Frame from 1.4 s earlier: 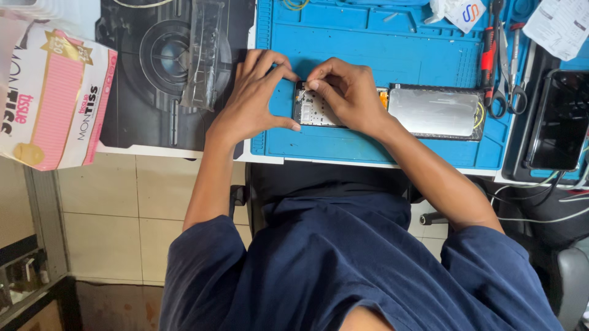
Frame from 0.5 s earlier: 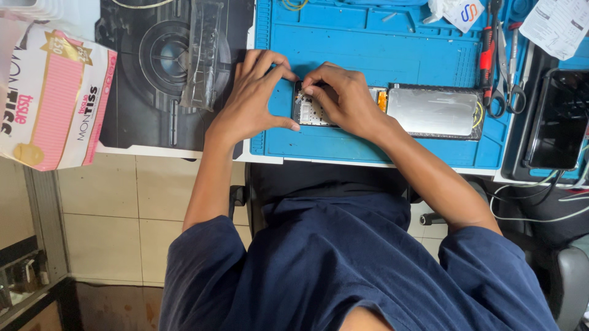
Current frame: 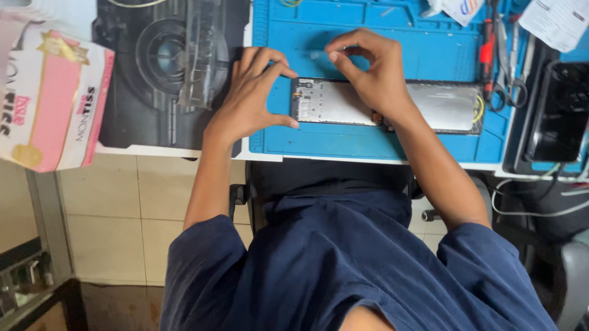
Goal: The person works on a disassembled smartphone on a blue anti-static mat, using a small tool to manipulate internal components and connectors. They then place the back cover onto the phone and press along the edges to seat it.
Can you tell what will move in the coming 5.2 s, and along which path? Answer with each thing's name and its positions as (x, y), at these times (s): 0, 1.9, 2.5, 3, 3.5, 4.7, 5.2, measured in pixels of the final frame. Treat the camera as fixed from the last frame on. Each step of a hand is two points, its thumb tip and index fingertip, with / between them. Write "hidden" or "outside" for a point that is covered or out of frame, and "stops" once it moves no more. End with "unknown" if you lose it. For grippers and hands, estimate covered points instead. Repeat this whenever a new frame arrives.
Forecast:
black and red toothbrush: hidden hidden (307, 41) (300, 24) (305, 24) (300, 23) (303, 30)
small clear plastic pry tool: (318, 55) (262, 77) (268, 88) (280, 96) stops
left hand: (293, 134)/(291, 82) (265, 85)/(267, 97) (269, 95)/(273, 107) (279, 101)/(280, 114) (277, 101)/(278, 114) (276, 104)/(278, 115) (278, 99)/(278, 113)
right hand: (331, 53)/(329, 48) outside (297, 86)/(292, 85) (293, 69)/(288, 68) (299, 78)/(292, 77) (300, 73)/(292, 73) (297, 82)/(290, 80)

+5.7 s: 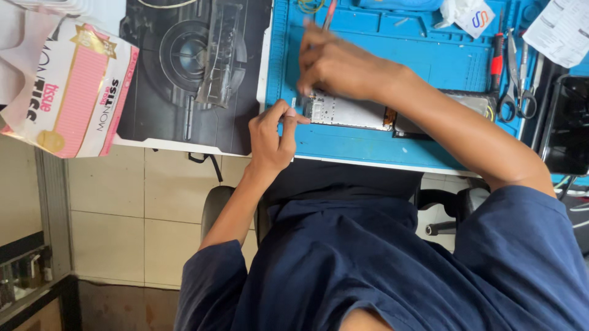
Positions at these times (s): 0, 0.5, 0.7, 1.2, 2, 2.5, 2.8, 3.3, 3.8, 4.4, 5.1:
black and red toothbrush: (319, 44) (396, 43) (427, 59) (434, 62) stops
small clear plastic pry tool: (294, 103) (283, 85) (293, 67) (316, 49) (316, 93) stops
left hand: (291, 109)/(291, 120) (284, 93)/(290, 100) (290, 76)/(296, 74) (309, 71)/(319, 51) (311, 131)/(303, 50) stops
right hand: (312, 82)/(303, 85) (372, 46)/(380, 41) (393, 57)/(405, 43) (325, 83)/(325, 74) (325, 89)/(324, 87) (323, 90)/(322, 87) (324, 90)/(322, 87) (324, 85)/(325, 84) (319, 89)/(323, 83) stops

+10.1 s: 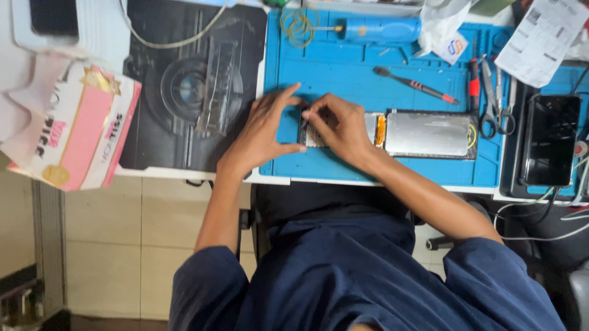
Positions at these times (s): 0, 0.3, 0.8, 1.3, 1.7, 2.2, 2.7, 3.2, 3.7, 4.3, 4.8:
small clear plastic pry tool: (305, 117) (298, 135) (309, 128) (316, 110) (315, 116) stops
left hand: (303, 154)/(297, 82) (300, 168)/(285, 105) (312, 158)/(299, 102) (316, 148)/(305, 88) (317, 149)/(308, 91) (316, 150)/(308, 92) (317, 149)/(308, 91) (316, 150)/(307, 91) (315, 150)/(308, 94) (313, 148)/(302, 94) (308, 154)/(306, 82)
right hand: (305, 114)/(313, 112) (300, 133)/(306, 128) (311, 126)/(317, 122) (319, 108)/(326, 107) (317, 113)/(323, 110) stops

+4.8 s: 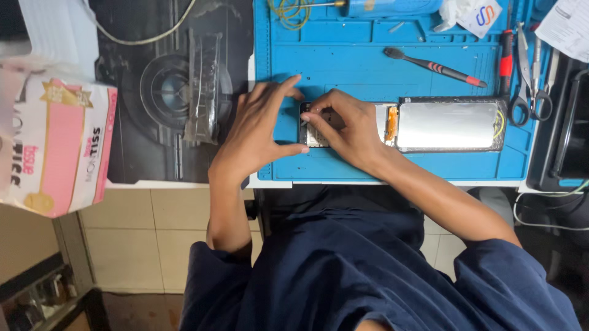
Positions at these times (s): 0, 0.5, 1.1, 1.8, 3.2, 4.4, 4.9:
left hand: (304, 157)/(296, 76) (301, 183)/(284, 91) (289, 192)/(290, 139) (289, 193)/(283, 165) (291, 180)/(292, 171) (294, 166)/(300, 160) (301, 168)/(305, 164)

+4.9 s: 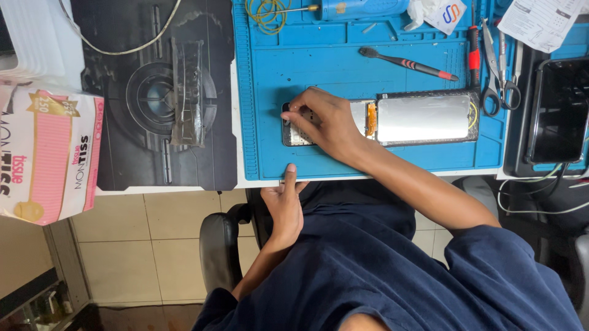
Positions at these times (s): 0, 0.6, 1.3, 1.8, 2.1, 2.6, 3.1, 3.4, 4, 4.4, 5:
left hand: (290, 169)/(294, 165) (302, 220)/(303, 216) (297, 154)/(255, 86) (299, 151)/(259, 88) (300, 151)/(261, 88) (300, 150)/(261, 88) (299, 149)/(262, 87) stops
right hand: (285, 118)/(294, 111) (289, 110)/(298, 107) (291, 105)/(302, 107) (289, 108)/(300, 108) (287, 112)/(299, 109) (291, 108)/(302, 108) (287, 112)/(299, 108) (289, 109)/(300, 107) (289, 109)/(301, 108) (287, 114)/(299, 110) (289, 114)/(299, 109)

